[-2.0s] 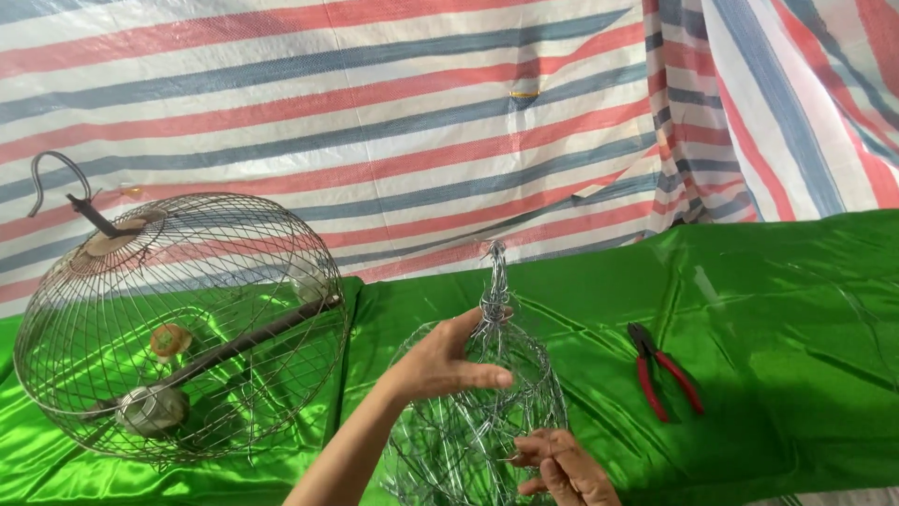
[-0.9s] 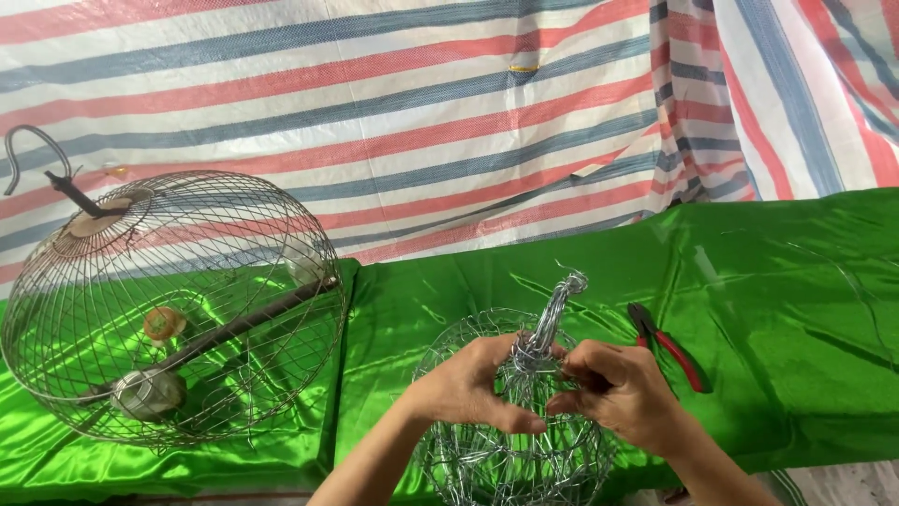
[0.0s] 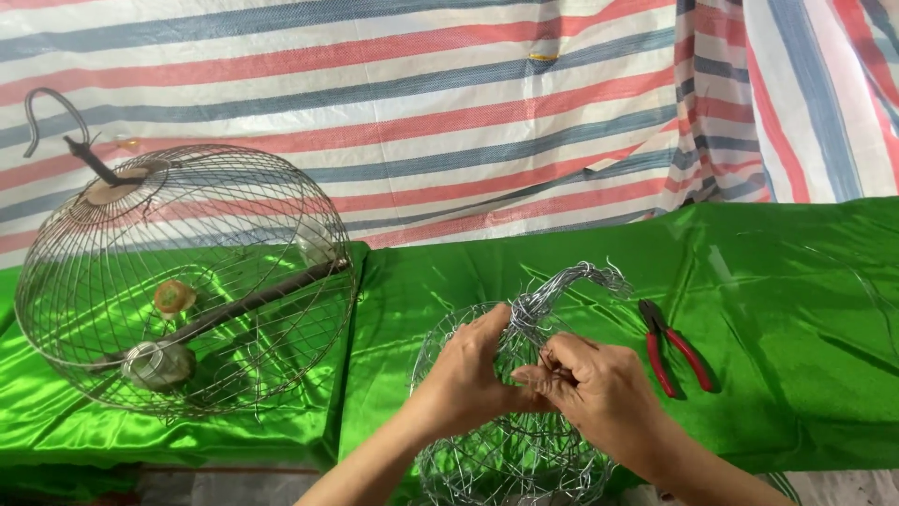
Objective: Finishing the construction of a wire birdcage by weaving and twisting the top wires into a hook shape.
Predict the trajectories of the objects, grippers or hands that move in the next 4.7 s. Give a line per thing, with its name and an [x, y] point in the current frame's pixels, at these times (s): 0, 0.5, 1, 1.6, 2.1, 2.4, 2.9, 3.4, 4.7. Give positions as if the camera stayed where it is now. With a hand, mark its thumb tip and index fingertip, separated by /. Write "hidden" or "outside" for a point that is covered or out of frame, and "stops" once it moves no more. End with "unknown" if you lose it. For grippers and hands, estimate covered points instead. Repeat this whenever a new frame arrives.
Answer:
silver woven wire birdcage: [514, 405] [498, 407] [491, 410] [500, 405] [508, 408] [496, 393] [486, 390] [483, 394] [487, 351]
left hand: [547, 405]/[512, 342] [514, 391]/[509, 329] [511, 435]/[509, 306] [513, 398]/[505, 317] [542, 401]/[555, 393] [522, 352]/[521, 366] [528, 339]/[516, 365] [528, 334]/[522, 344] [535, 284]/[521, 292]
right hand: [520, 381]/[552, 378] [531, 397]/[534, 366] [520, 414]/[538, 404] [538, 416]/[535, 388] [540, 418]/[541, 403] [582, 364]/[564, 336] [556, 320]/[555, 320] [540, 326]/[531, 327] [550, 275]/[546, 282]

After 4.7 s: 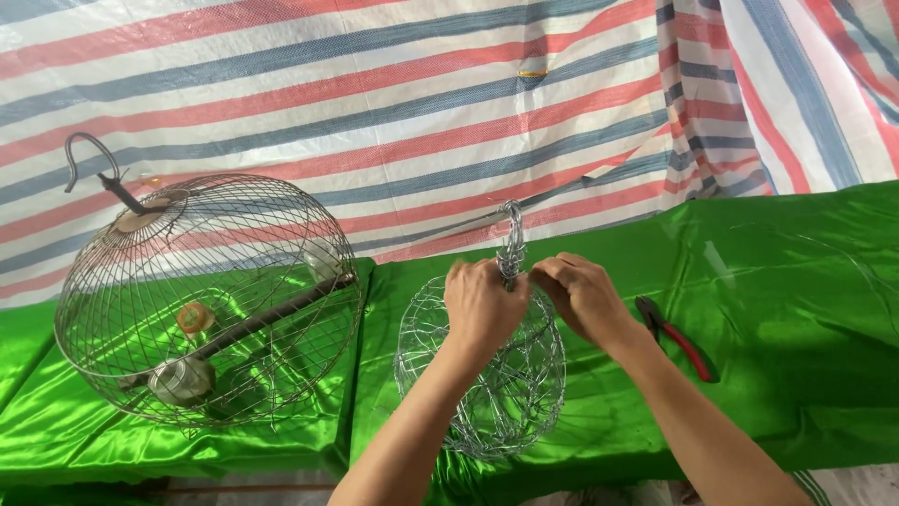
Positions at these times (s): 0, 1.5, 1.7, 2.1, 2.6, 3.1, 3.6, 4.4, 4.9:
left hand: [521, 284]/[510, 293] [519, 283]/[497, 288] [520, 284]/[495, 288] [532, 286]/[489, 295] [538, 282]/[481, 296] [523, 291]/[479, 289] [541, 303]/[485, 312] [516, 338]/[482, 278] [520, 340]/[477, 248]
right hand: [536, 276]/[534, 283] [527, 322]/[539, 319] [514, 320]/[529, 323] [504, 318]/[512, 331] [498, 330]/[513, 324] [480, 326]/[504, 315] [534, 312]/[531, 303] [546, 276]/[538, 273] [556, 288]/[541, 283]

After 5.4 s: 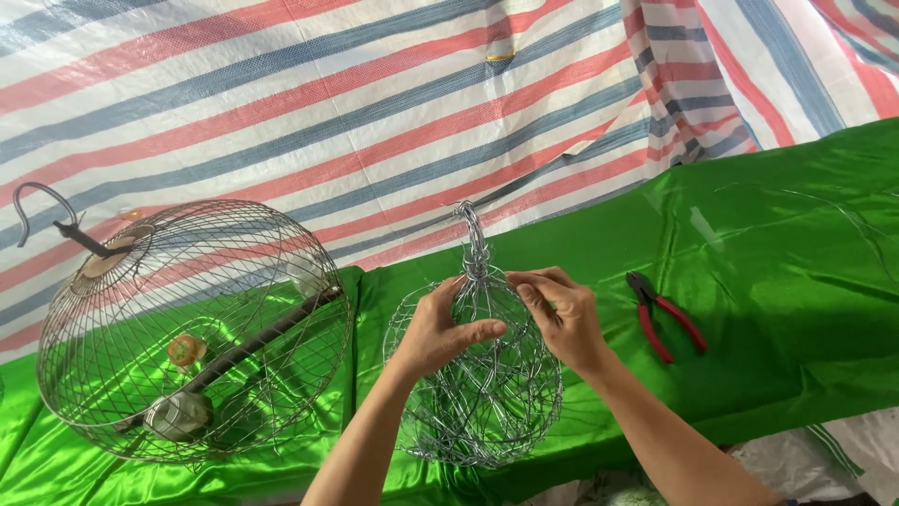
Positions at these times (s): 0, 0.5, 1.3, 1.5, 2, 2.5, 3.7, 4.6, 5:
silver woven wire birdcage: [473, 361] [475, 362] [475, 362] [473, 361] [463, 360] [465, 350] [541, 355] [549, 353] [564, 344]
left hand: [512, 329]/[472, 267] [508, 332]/[469, 277] [518, 327]/[485, 288] [520, 324]/[485, 288] [496, 325]/[455, 256] [514, 304]/[451, 228] [530, 295]/[488, 250] [419, 334]/[400, 307] [401, 299]/[381, 286]
right hand: [524, 284]/[510, 283] [529, 306]/[518, 294] [521, 326]/[517, 315] [525, 326]/[523, 314] [527, 317]/[523, 310] [517, 297]/[520, 288] [543, 239]/[530, 237] [589, 229]/[580, 228] [617, 233]/[612, 230]

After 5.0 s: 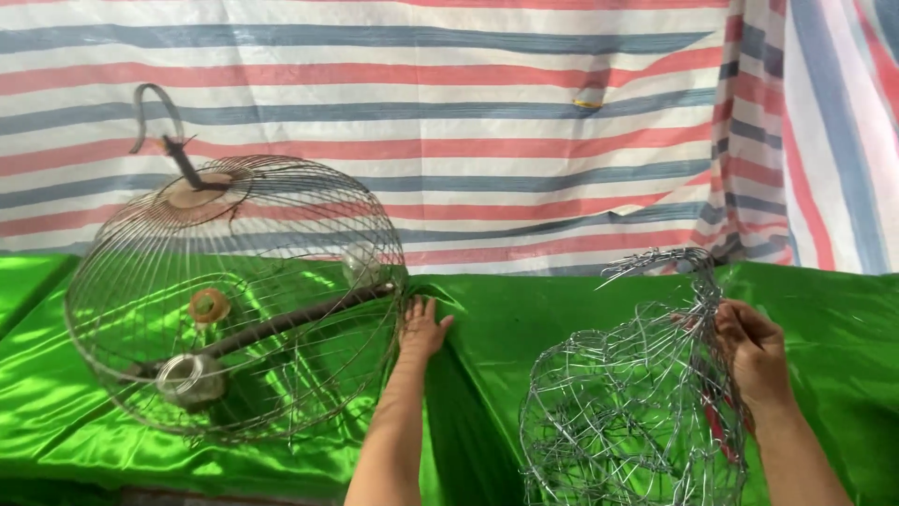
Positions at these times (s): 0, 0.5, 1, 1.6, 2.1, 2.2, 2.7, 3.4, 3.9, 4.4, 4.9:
silver woven wire birdcage: [636, 415] [634, 407] [637, 414] [636, 418] [646, 426] [648, 428] [665, 442] [658, 438] stops
left hand: [452, 316]/[430, 296] [445, 308]/[429, 280] [469, 303]/[444, 278] [449, 444]/[425, 402] [667, 384]/[612, 290] [712, 385]/[646, 286] [738, 387]/[642, 288] [734, 361]/[663, 313] [740, 364]/[669, 314] [741, 375]/[662, 319] [717, 358]/[649, 339]
right hand: [724, 318]/[719, 313] [721, 322]/[715, 314] [726, 323]/[719, 326] [713, 318]/[708, 311] [755, 312]/[742, 299] [754, 315]/[742, 303] [763, 310]/[753, 300] [754, 300]/[743, 288] [702, 322]/[689, 310] [708, 327]/[692, 316] [694, 327]/[682, 322]

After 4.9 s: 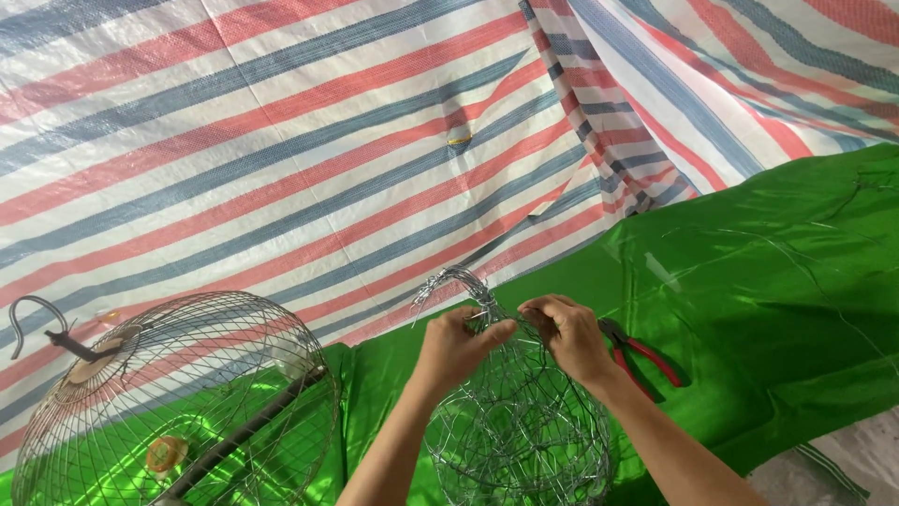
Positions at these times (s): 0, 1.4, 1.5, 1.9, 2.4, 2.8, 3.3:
left hand: [520, 334]/[489, 336] [467, 307]/[475, 302] [469, 303]/[477, 305] [464, 308]/[468, 308] [465, 344]/[474, 333] [476, 355]/[485, 333] [522, 356]/[512, 285]
right hand: [527, 310]/[520, 309] [538, 281]/[530, 287] [533, 285]/[524, 292] [523, 303]/[518, 307] [542, 323]/[534, 316] [547, 324]/[539, 324] [529, 314]/[525, 317]

